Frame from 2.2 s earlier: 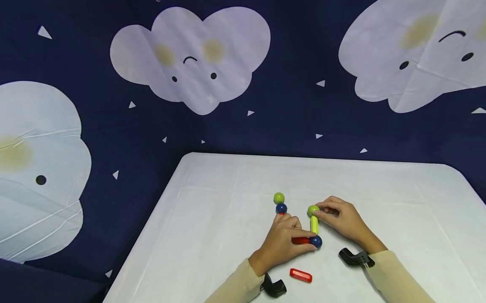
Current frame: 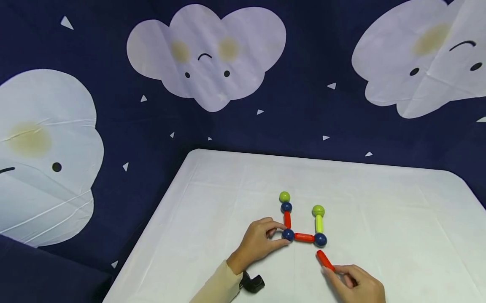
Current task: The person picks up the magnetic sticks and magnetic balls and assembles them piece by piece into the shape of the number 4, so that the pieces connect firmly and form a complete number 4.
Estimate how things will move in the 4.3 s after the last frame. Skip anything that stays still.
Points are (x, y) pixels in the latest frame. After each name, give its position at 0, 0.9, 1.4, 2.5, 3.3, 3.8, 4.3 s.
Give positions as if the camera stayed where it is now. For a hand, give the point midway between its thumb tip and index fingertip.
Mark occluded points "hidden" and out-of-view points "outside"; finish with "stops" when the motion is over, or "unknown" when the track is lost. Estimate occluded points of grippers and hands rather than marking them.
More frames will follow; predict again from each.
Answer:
green magnetic ball: (285, 197) (285, 197) (285, 197) (285, 197) (287, 192) (331, 212) (331, 286)
right hand: (330, 270) (326, 268) (326, 266) (290, 195) (288, 193) (329, 214) (330, 286)

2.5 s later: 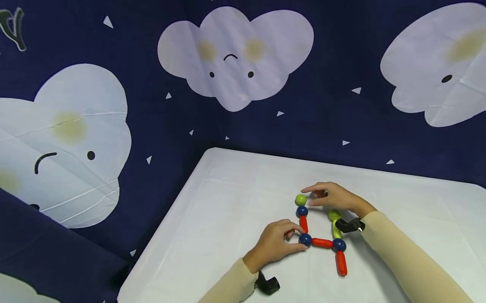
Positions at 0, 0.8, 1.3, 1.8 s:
green magnetic ball: (301, 200) (304, 195) (350, 218) (347, 293)
right hand: (307, 198) (305, 196) (348, 220) (346, 293)

